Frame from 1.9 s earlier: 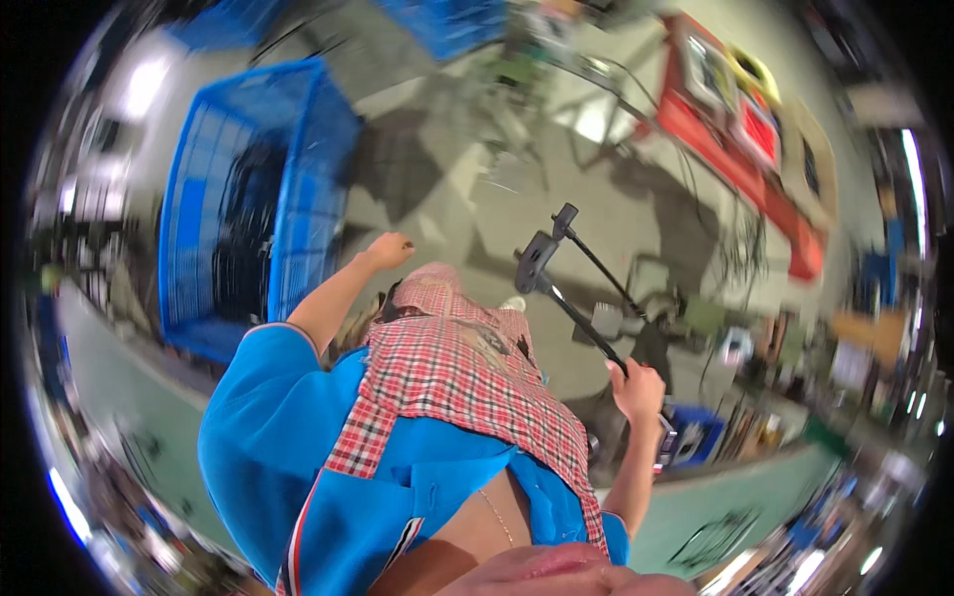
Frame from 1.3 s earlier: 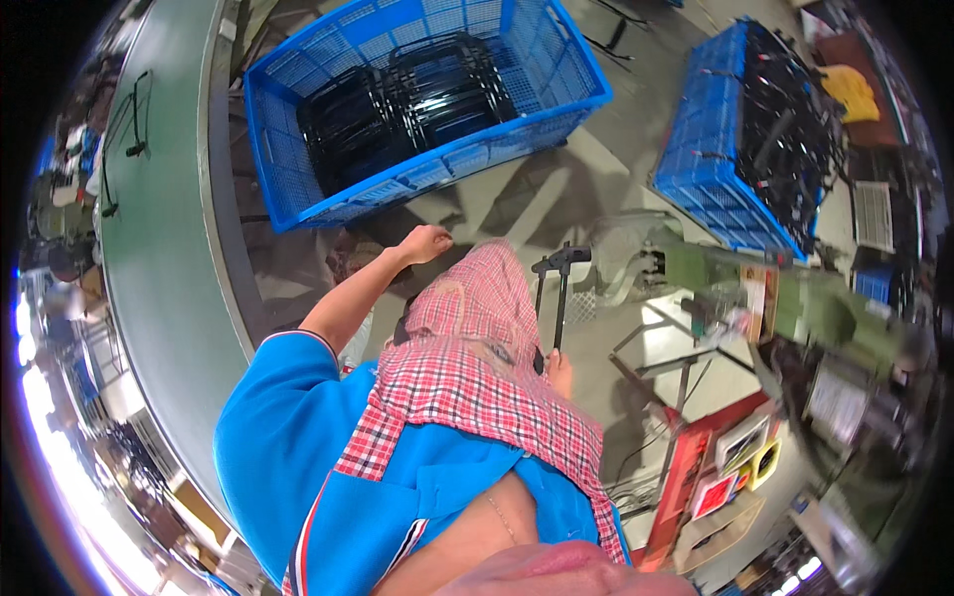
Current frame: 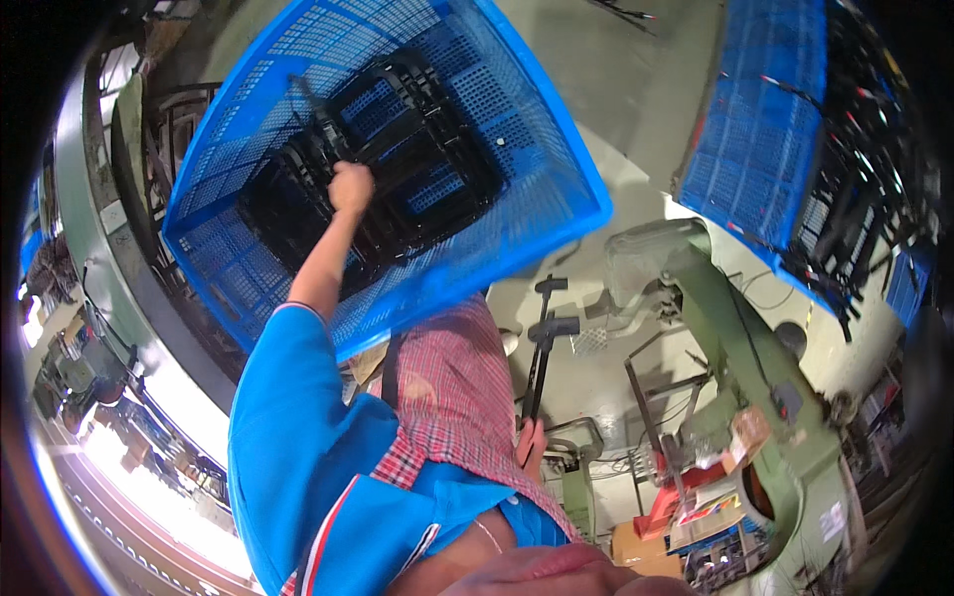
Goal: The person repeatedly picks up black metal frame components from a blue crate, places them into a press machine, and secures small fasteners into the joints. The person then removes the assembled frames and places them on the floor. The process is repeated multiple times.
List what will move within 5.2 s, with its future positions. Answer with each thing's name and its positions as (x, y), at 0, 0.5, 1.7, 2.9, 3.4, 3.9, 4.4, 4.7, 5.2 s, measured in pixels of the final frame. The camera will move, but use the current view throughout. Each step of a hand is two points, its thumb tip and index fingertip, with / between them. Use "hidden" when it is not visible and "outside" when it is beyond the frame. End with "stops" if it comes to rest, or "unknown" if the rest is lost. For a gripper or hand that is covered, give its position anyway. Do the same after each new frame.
black tube frame with plastic end brackets: (537, 365) (593, 403) (687, 486) (676, 466) (677, 459) (680, 461) (674, 473) (669, 478) (680, 488)
black U-shaped tube frame: (328, 146) (527, 417) (683, 474) (683, 466) (675, 444) (676, 443) (671, 455) (670, 456) (679, 449)
left hand: (361, 169)/(347, 174) (437, 452)/(424, 442) (683, 490)/(689, 480) (698, 483)/(704, 469) (731, 400)/(731, 400) (737, 422)/(743, 417) (692, 495)/(692, 480) (682, 485)/(708, 474) (696, 482)/(711, 474)
right hand: (528, 423)/(528, 423) (585, 447)/(582, 447) (668, 501)/(694, 497) (661, 481)/(683, 474) (658, 481)/(675, 474) (662, 483)/(668, 474) (668, 483)/(689, 474) (664, 484)/(690, 479) (664, 497)/(662, 490)

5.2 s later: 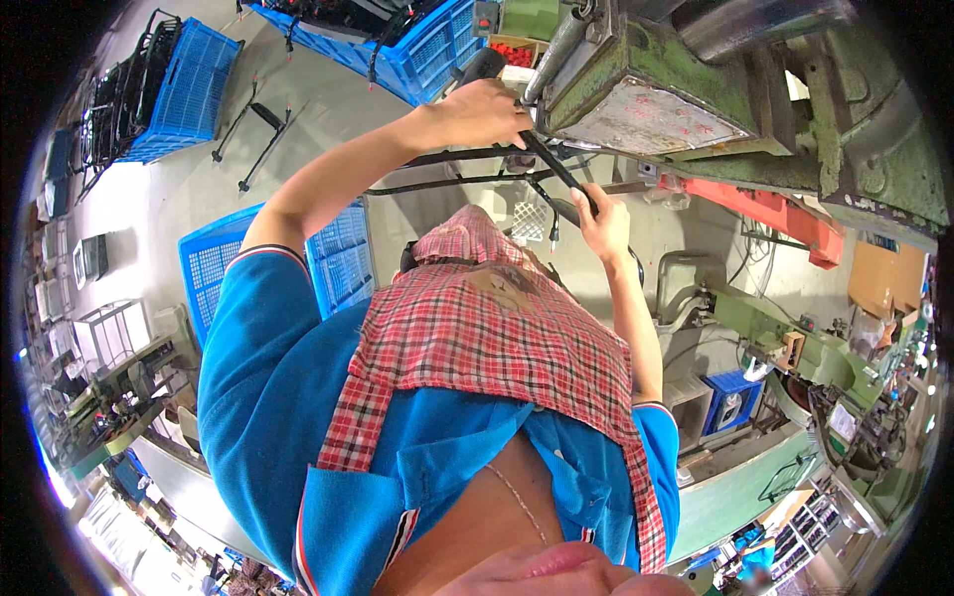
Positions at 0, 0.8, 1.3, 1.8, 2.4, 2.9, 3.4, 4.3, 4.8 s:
black U-shaped tube frame: (444, 167) (430, 145) (455, 175) (456, 171) (458, 175) (454, 201) (444, 196) (439, 201) (473, 176)
left hand: (522, 142)/(517, 119) (528, 136)/(539, 99) (445, 178)/(430, 178) (442, 185)/(429, 177) (444, 194)/(445, 185) (513, 60)/(525, 57) (521, 88)/(528, 86) (534, 154)/(537, 129) (451, 189)/(460, 171)
right hand: (574, 192)/(580, 192) (581, 199)/(585, 204) (578, 208)/(583, 213) (578, 208)/(585, 208) (578, 214)/(586, 207) (582, 215)/(587, 215) (572, 204)/(577, 191) stops

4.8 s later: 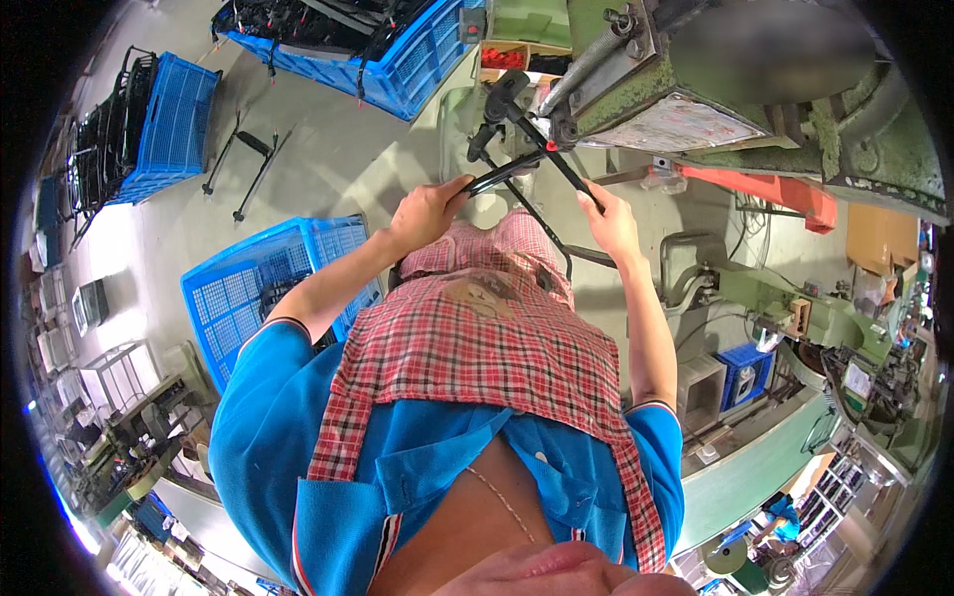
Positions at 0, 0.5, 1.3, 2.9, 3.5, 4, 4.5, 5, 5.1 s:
black tube frame with plastic end brackets: (559, 164) (567, 159) (779, 414) (789, 344) (776, 338) (764, 328) (765, 335) (771, 339) (773, 339)
black U-shaped tube frame: (480, 183) (481, 173) (680, 389) (777, 290) (764, 286) (744, 294) (751, 290) (763, 301) (766, 303)
small red plastic washer: (552, 146) (560, 145) (786, 375) hidden hidden hidden hidden hidden hidden
left hand: (460, 199)/(467, 180) (462, 193)/(470, 177) (690, 377)/(690, 357) (793, 324)/(798, 320) (781, 320)/(785, 317) (784, 309)/(783, 309) (801, 321)/(801, 321) (791, 339)/(788, 338) (790, 338)/(791, 336)
right hand: (580, 195)/(584, 184) (589, 202)/(592, 187) (719, 424)/(739, 428) (781, 356)/(789, 353) (767, 351)/(775, 346) (754, 352)/(765, 349) (758, 351)/(767, 349) (768, 349)/(774, 346) (771, 347)/(777, 345)

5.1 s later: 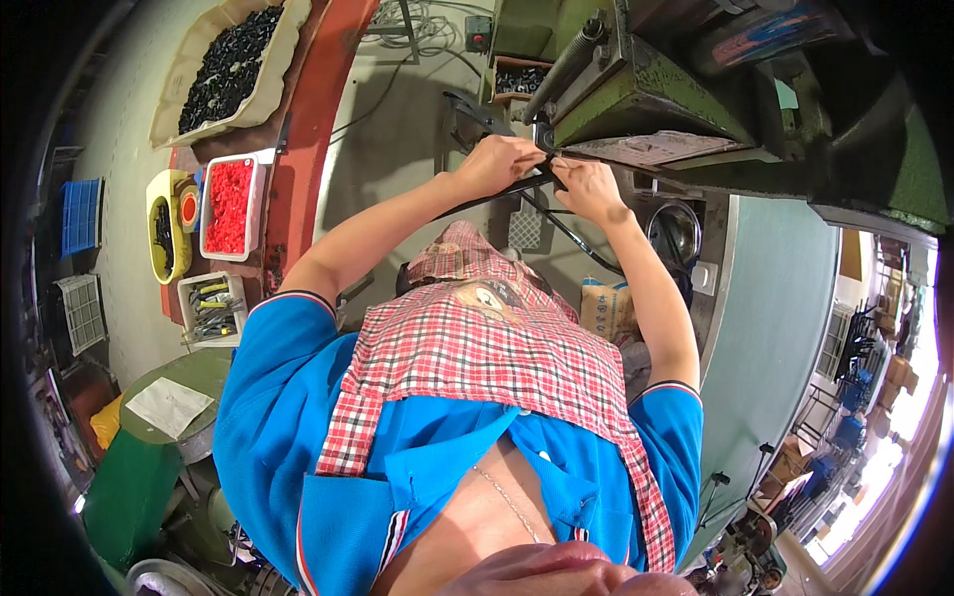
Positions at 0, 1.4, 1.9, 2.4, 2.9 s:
black tube frame with plastic end brackets: (543, 179) (561, 194) (557, 186) stops
black U-shaped tube frame: (468, 204) (418, 152) (458, 171) (470, 174) (473, 176)
left hand: (537, 168)/(537, 153) (485, 149)/(532, 143) (469, 172)/(482, 149) (474, 177)/(480, 160) (474, 177)/(476, 160)
right hand: (556, 188)/(558, 168) (547, 165)/(556, 142) (575, 218)/(587, 200) (582, 220)/(591, 215) (586, 219)/(593, 216)

